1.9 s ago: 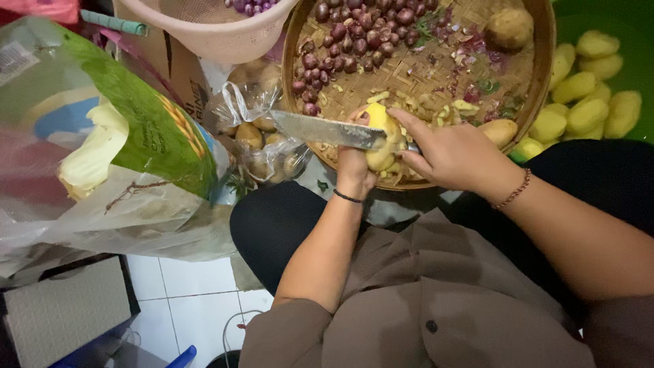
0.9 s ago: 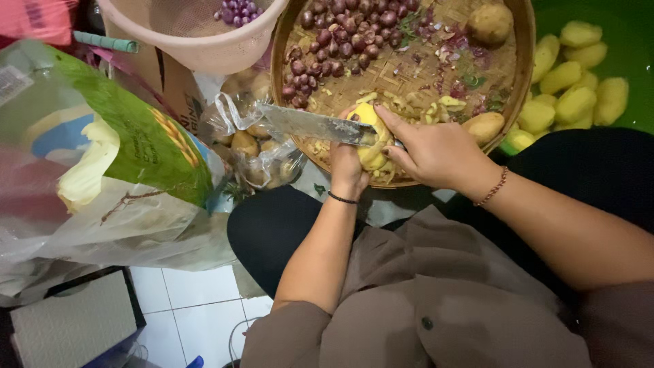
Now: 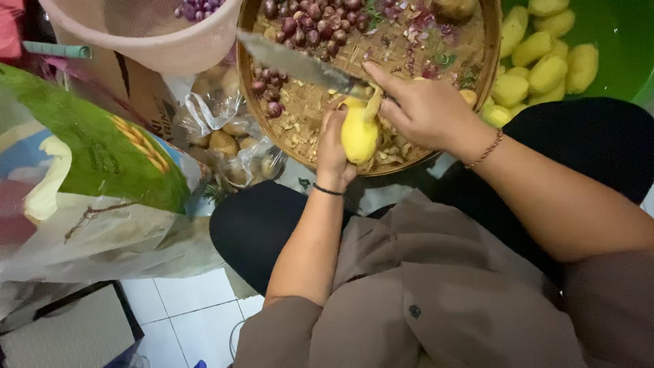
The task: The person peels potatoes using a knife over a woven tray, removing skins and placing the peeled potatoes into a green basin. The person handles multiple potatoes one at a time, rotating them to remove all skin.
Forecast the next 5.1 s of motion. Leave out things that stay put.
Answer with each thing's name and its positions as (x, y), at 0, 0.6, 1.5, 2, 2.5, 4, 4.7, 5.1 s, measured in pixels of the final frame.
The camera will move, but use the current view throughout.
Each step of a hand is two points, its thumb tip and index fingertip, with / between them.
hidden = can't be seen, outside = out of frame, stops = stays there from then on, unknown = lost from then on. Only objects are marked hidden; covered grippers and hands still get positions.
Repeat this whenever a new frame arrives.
large steel kitchen knife: (315, 73) (319, 120) (315, 137) (314, 154) (307, 140) (307, 143) (309, 144) (308, 137)
partly peeled yellow potato: (360, 131) (356, 129) (344, 113) (345, 121) (354, 123) stops
left hand: (341, 111)/(350, 98) (339, 111)/(352, 97) (315, 102)/(338, 92) (322, 103)/(344, 98) (336, 108)/(354, 108) (334, 106)/(350, 102) (331, 106)/(347, 97) (334, 105)/(347, 94)
right hand: (383, 106)/(369, 63) (380, 137)/(360, 92) (384, 153)/(362, 114) (370, 161)/(352, 133) (364, 153)/(361, 128) (368, 153)/(360, 124) (371, 155)/(360, 127) (370, 149)/(363, 121)

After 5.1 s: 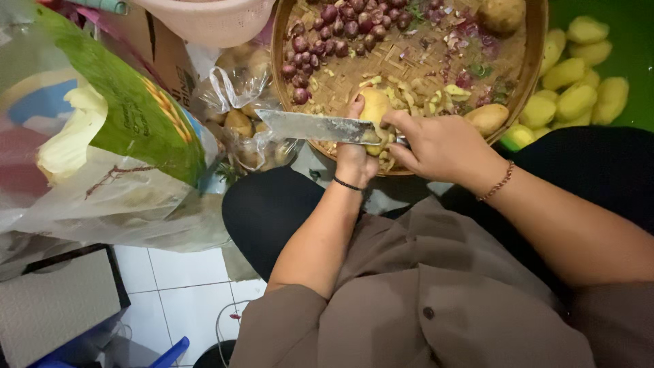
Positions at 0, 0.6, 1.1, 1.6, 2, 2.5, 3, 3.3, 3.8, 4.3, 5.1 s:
large steel kitchen knife: (329, 129) (332, 120) (336, 119) (332, 113) (338, 114) (337, 106) (338, 108) (339, 109) (348, 97) (354, 103) (334, 138)
partly peeled yellow potato: (374, 122) (375, 121) (376, 122) (377, 123) (371, 122) (376, 125) (378, 128) (378, 132) (381, 139) (361, 110) (365, 120)
left hand: (357, 100)/(371, 90) (360, 106)/(370, 85) (361, 104)/(371, 81) (360, 106)/(371, 90) (353, 106)/(364, 91) (356, 110)/(372, 92) (369, 121)/(380, 96) (373, 121)/(380, 96) (372, 130)/(381, 105) (341, 97)/(359, 88) (345, 97)/(362, 96)
right hand: (391, 150)/(388, 119) (395, 145)/(391, 108) (399, 147)/(392, 106) (399, 141)/(394, 104) (404, 145)/(397, 105) (408, 139)/(403, 98) (408, 138)/(404, 87) (408, 139)/(400, 84) (416, 128)/(399, 83) (422, 123)/(414, 69) (392, 154)/(376, 121)

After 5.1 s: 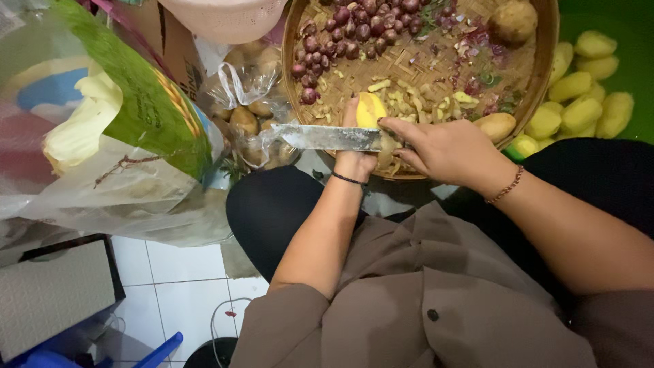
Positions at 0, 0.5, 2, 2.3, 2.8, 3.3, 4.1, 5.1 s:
large steel kitchen knife: (341, 138) (341, 133) (344, 121) (345, 115) (345, 116) (350, 107) (357, 87) (358, 109)
partly peeled yellow potato: (372, 121) (379, 121) (379, 119) (380, 120) (381, 120) (386, 121) (396, 138) (395, 133)
left hand: (353, 97)/(369, 97) (365, 99)/(375, 97) (367, 103)/(368, 92) (368, 104)/(367, 90) (370, 107)/(372, 87) (374, 108)/(379, 88) (391, 125)/(393, 93) (390, 135)/(395, 96)
right hand: (399, 156)/(385, 122) (396, 151)/(394, 120) (401, 144)/(397, 111) (398, 140)/(398, 107) (403, 143)/(400, 108) (406, 137)/(408, 98) (419, 124)/(414, 74) (432, 136)/(416, 85)

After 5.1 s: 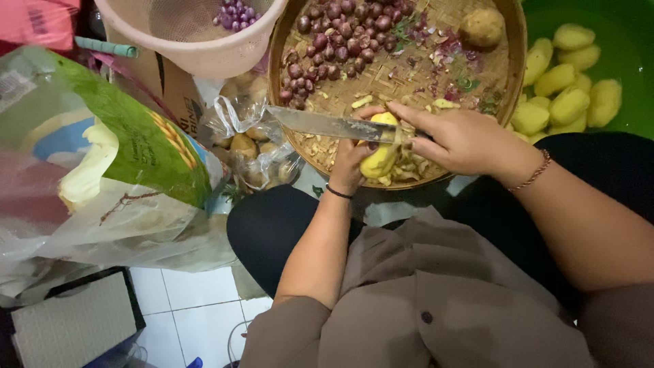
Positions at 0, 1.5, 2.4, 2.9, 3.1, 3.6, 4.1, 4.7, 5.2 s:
large steel kitchen knife: (340, 127) (330, 144) (339, 117) (339, 126) (343, 97) (334, 161) (327, 158) stops
partly peeled yellow potato: (380, 145) (364, 134) (373, 135) (374, 136) (381, 144) (348, 123) (359, 133) (358, 136) (363, 137)
left hand: (374, 147)/(377, 111) (348, 119)/(363, 114) (353, 121)/(372, 112) (356, 122)/(367, 107) (365, 124)/(381, 115) (323, 117)/(342, 106) (336, 115)/(361, 113) (333, 122)/(355, 118) (343, 119)/(361, 117)
right hand: (413, 146)/(392, 99) (387, 159)/(377, 127) (394, 138)/(389, 102) (396, 143)/(384, 103) (403, 124)/(392, 76) (400, 169)/(375, 131) (385, 170)/(370, 138) (387, 170)/(373, 135) (383, 169)/(377, 137)

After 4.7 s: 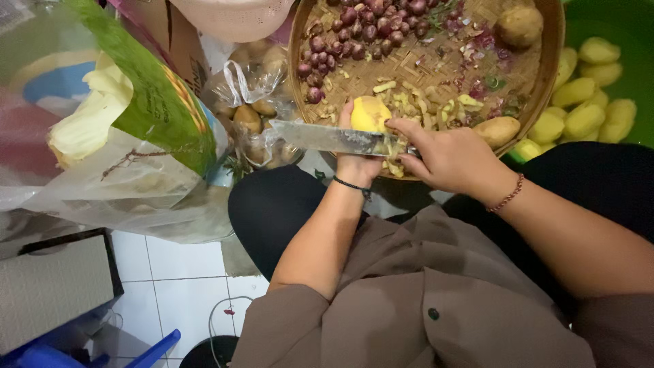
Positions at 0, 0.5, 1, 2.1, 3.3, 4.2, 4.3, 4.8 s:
large steel kitchen knife: (342, 140) (339, 139) (342, 138) (343, 133) (348, 129) (351, 122) (350, 118) (354, 115)
partly peeled yellow potato: (371, 123) (377, 124) (377, 121) (384, 126) (382, 122) stops
left hand: (348, 105)/(371, 103) (358, 103)/(377, 103) (356, 101)/(374, 98) (366, 107)/(388, 100) (362, 103)/(380, 90) (367, 108)/(384, 91) (370, 105)/(388, 97) (363, 107)/(379, 103)
right hand: (402, 160)/(392, 122) (398, 159)/(396, 125) (403, 157)/(397, 109) (401, 153)/(396, 97) (410, 150)/(404, 96) (410, 145)/(408, 85) (408, 143)/(408, 84) (413, 140)/(412, 82)

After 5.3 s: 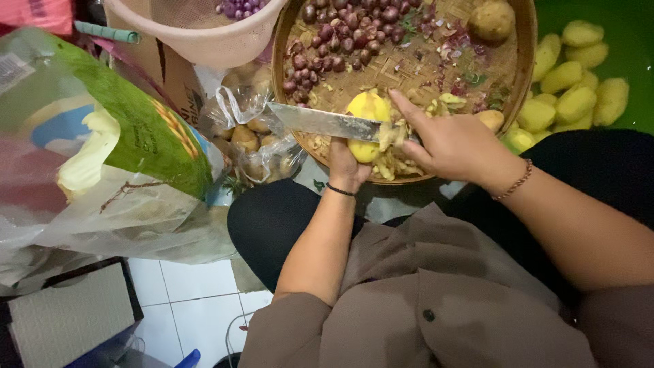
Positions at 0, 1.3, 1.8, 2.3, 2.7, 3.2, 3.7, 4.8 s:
large steel kitchen knife: (339, 125) (344, 110) (347, 91) (338, 132) (339, 98) (336, 146) (335, 131) (340, 125)
partly peeled yellow potato: (368, 127) (379, 135) (370, 128) (365, 122) (380, 133) (360, 121) (370, 128) (373, 129)
left hand: (338, 117)/(362, 108) (366, 131)/(370, 108) (347, 114)/(367, 101) (342, 113)/(365, 101) (357, 119)/(382, 110) (335, 111)/(344, 99) (351, 114)/(359, 106) (353, 117)/(364, 104)
right hand: (402, 145)/(396, 88) (409, 137)/(399, 82) (421, 120)/(405, 74) (401, 150)/(387, 100) (407, 125)/(395, 82) (400, 160)/(383, 109) (397, 150)/(382, 98) (399, 146)/(391, 93)

